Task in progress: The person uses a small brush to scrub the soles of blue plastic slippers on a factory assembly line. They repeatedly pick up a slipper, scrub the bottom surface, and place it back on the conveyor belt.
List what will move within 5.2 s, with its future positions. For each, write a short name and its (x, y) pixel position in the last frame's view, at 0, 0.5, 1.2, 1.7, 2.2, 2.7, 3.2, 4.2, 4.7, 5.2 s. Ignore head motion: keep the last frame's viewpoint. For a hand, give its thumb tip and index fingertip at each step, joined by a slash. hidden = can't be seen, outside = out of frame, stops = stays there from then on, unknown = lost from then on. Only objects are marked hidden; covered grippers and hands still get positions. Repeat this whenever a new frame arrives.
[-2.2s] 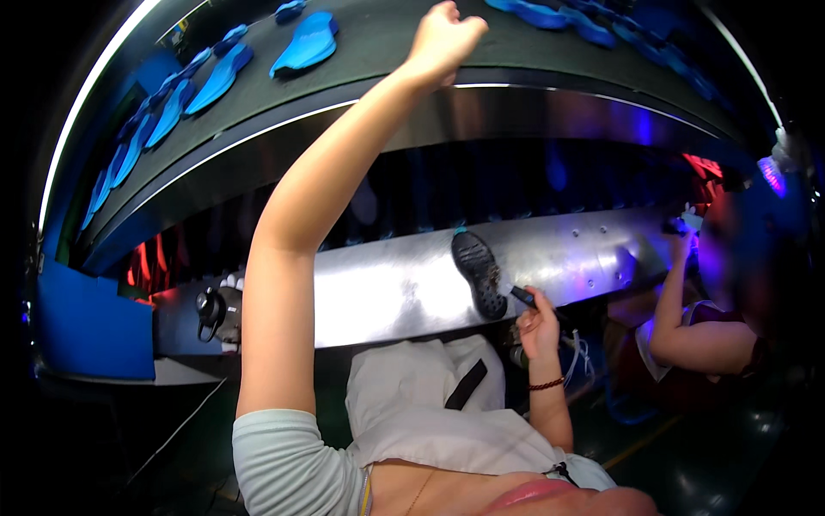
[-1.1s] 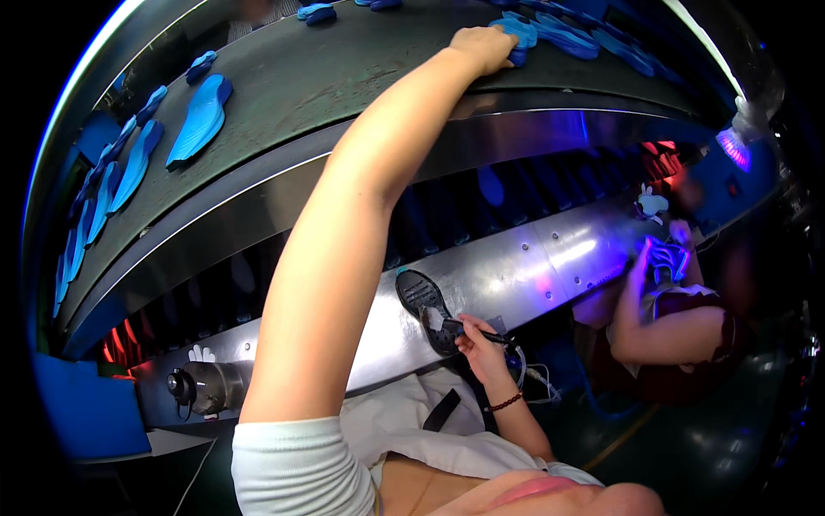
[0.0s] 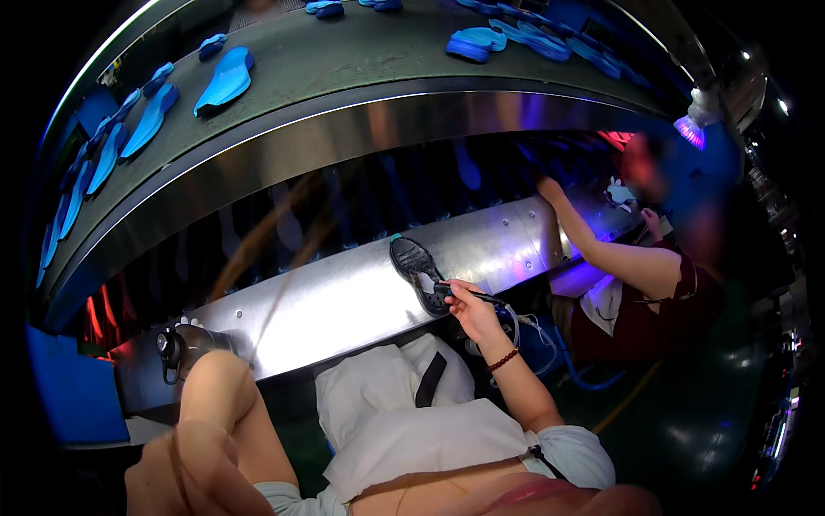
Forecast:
black-handled brush with tube: (462, 292) (463, 295) (455, 294) (463, 298) (475, 287) (474, 266) (426, 256) (434, 306) (441, 304) (440, 297)
blue slipper sole: (476, 43) (476, 43) (476, 43) (476, 43) (411, 71) (374, 330) (398, 303) (380, 287) (340, 263) (339, 260)
right hand: (456, 286)/(450, 283) (456, 289)/(452, 285) (453, 289)/(448, 285) (463, 292)/(457, 288) (469, 286)/(464, 278) (479, 266)/(474, 259) (412, 258)/(408, 252) (424, 314)/(414, 304) (430, 315)/(423, 306) (438, 308)/(428, 298)

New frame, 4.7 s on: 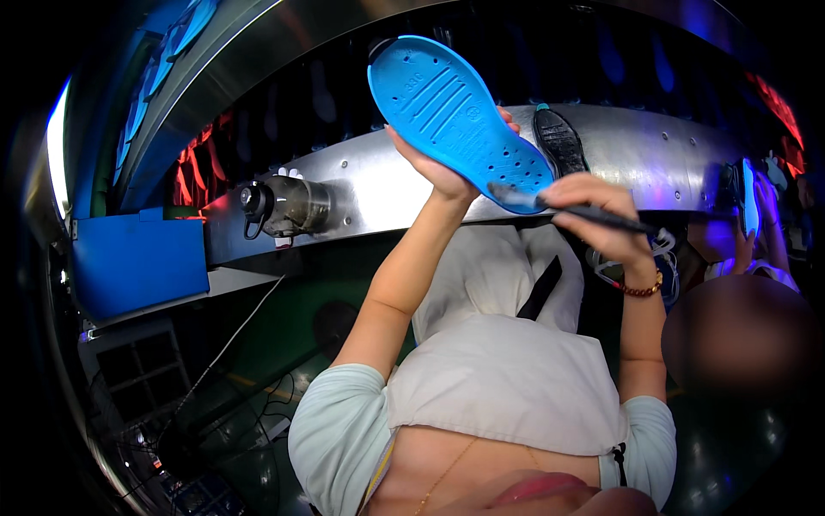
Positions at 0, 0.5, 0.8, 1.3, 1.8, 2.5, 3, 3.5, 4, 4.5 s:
black-handled brush with tube: (577, 210) (579, 200) (565, 227) (579, 241) (601, 217) (573, 187) (566, 244) (576, 215) (577, 226) (595, 258)
blue slipper sole: (458, 125) (457, 122) (514, 106) (555, 191) (527, 187) (507, 181) (487, 161) (482, 127) (519, 107) (557, 194)
left hand: (382, 128)/(475, 95) (376, 117)/(473, 80) (457, 133)/(508, 121) (520, 167)/(538, 181) (483, 151)/(506, 169) (453, 131)/(524, 140) (421, 123)/(503, 111) (416, 111)/(489, 89) (459, 120)/(509, 105) (534, 162)/(554, 181)
right hand: (560, 219)/(555, 205) (573, 214)/(564, 197) (555, 240)/(543, 218) (565, 252)/(554, 238) (585, 235)/(575, 218) (554, 193)/(549, 180) (540, 245)/(535, 228) (573, 224)/(565, 206) (567, 224)/(560, 203) (578, 260)/(566, 247)

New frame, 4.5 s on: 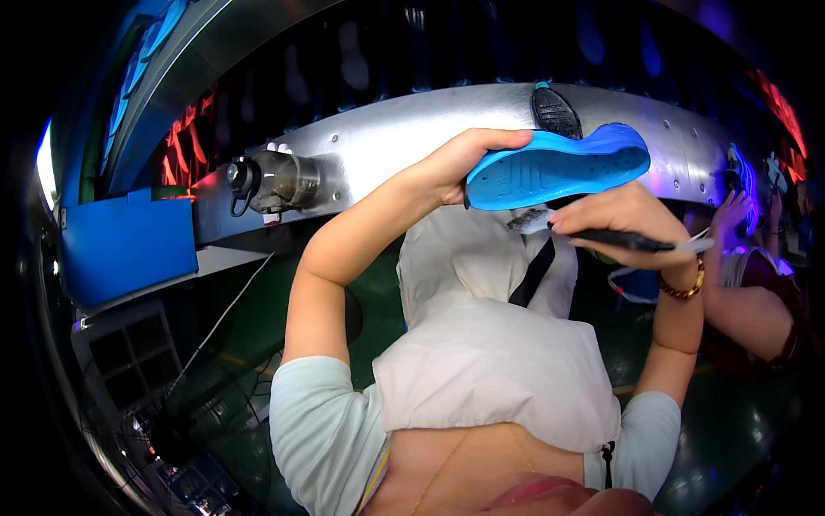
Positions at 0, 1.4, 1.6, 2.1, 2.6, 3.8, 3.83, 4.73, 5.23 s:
black-handled brush with tube: (596, 235) (620, 190) (611, 188) (611, 181) (575, 136) (577, 149) stops
right hand: (578, 236)/(566, 221) (629, 184)/(617, 176) (616, 181)/(604, 172) (609, 166)/(600, 162) (589, 144)/(567, 137) (496, 174)/(499, 149) stops

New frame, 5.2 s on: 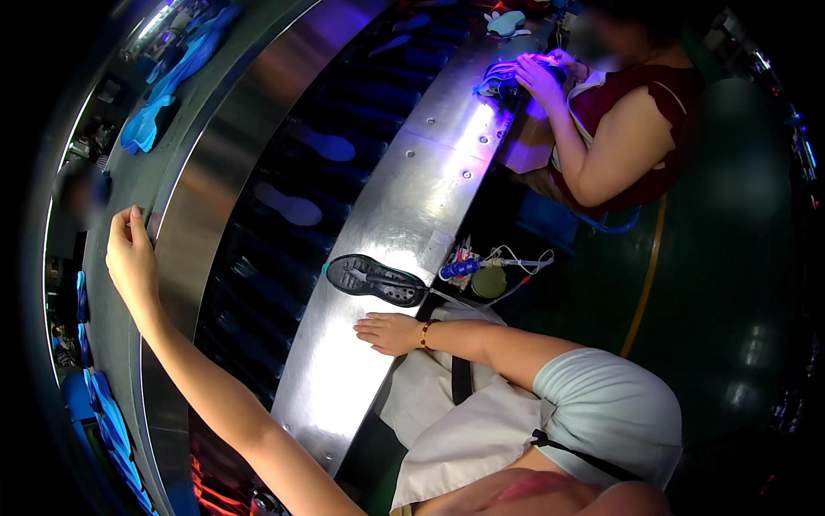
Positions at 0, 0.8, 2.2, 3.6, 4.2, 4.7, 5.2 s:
black-handled brush with tube: (387, 280) (387, 280) (387, 280) (387, 280) (383, 276) (383, 237) (374, 279)
blue slipper sole: hidden (161, 90) (159, 93) (360, 370) (343, 405) (349, 343) (373, 331)
left hand: (134, 209)/(134, 211) (176, 109)/(113, 158) (203, 65)/(184, 57) (387, 406)/(371, 408) (346, 446)/(362, 402) (307, 362)/(344, 321) (327, 346)/(366, 304)
right hand: (374, 347)/(360, 334) (379, 344)/(365, 333) (379, 347)/(366, 336) (443, 285)/(424, 317) (413, 260)/(392, 256) (372, 243)/(370, 241) (368, 283)/(358, 278)

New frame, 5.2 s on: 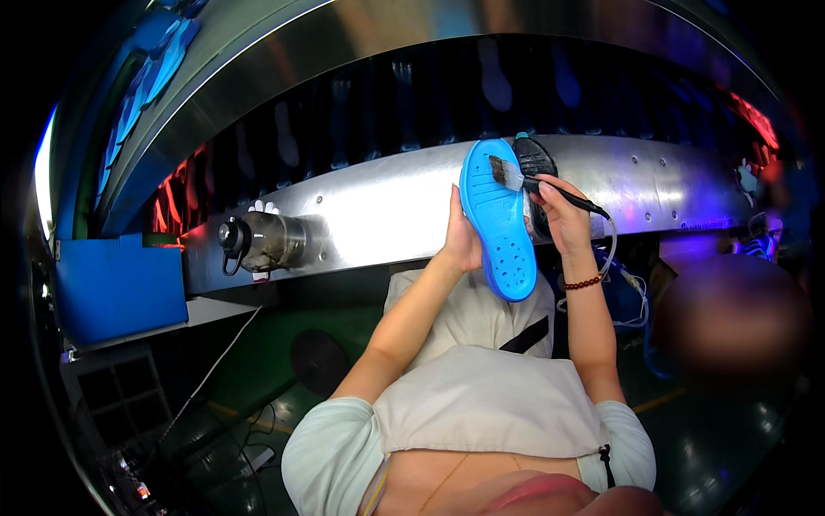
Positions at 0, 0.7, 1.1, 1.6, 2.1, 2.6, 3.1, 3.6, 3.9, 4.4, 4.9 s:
black-handled brush with tube: (548, 191) (531, 270) (542, 237) (554, 266) (550, 266) (548, 278) (564, 290) (571, 284) (533, 234) (522, 255) (539, 264)
blue slipper sole: (499, 219) (470, 201) (487, 211) (443, 171) (418, 161) (520, 156) (513, 239) (484, 225) (460, 213) (462, 210) (431, 191)
left hand: (450, 186)/(518, 197) (415, 177)/(481, 177) (424, 178)/(498, 172) (366, 186)/(458, 143) (332, 189)/(428, 132) (451, 189)/(488, 169) (486, 225)/(503, 233) (416, 200)/(454, 213) (396, 181)/(472, 171) (383, 186)/(467, 164) (343, 178)/(433, 147)
right hand: (544, 188)/(538, 175) (515, 276)/(511, 264) (524, 246)/(513, 228) (536, 276)/(529, 265) (536, 273)/(526, 261) (537, 282)/(524, 264) (555, 298)/(541, 287) (558, 295)/(549, 280) (521, 237)/(515, 222) (503, 257)/(498, 239) (528, 270)/(523, 252)

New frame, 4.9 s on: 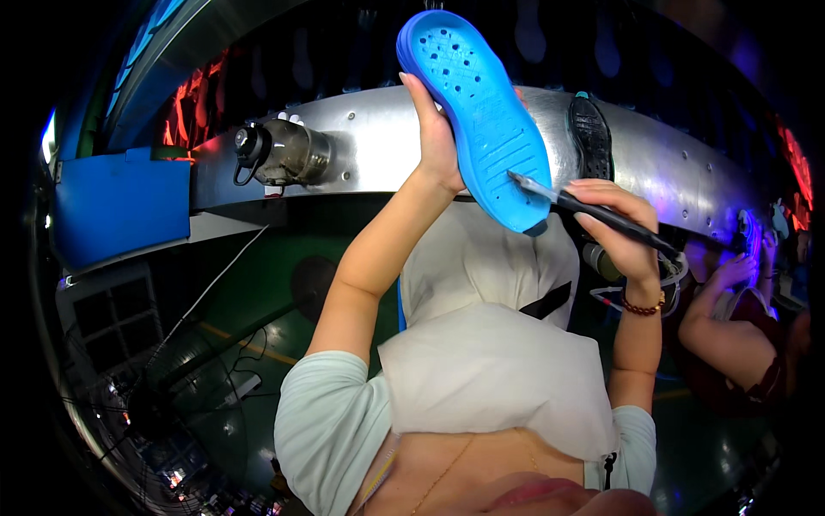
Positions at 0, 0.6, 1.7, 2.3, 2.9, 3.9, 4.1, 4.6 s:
black-handled brush with tube: (593, 212) (586, 223) (608, 234) (631, 166) (655, 223) (631, 207) (632, 202) (627, 197)
blue slipper sole: (477, 123) (535, 104) (541, 197) (539, 164) (615, 82) hidden hidden hidden
left hand: (395, 80)/(499, 70) (475, 102)/(529, 97) (532, 169)/(535, 183) (506, 142)/(543, 157) (590, 47)/(627, 60) unknown
right hand: (577, 217)/(577, 196) (576, 235)/(573, 212) (599, 239)/(589, 226) (620, 158)/(613, 148) (675, 238)/(662, 219) (633, 201)/(624, 192) (633, 196)/(624, 187) (628, 194)/(619, 183)

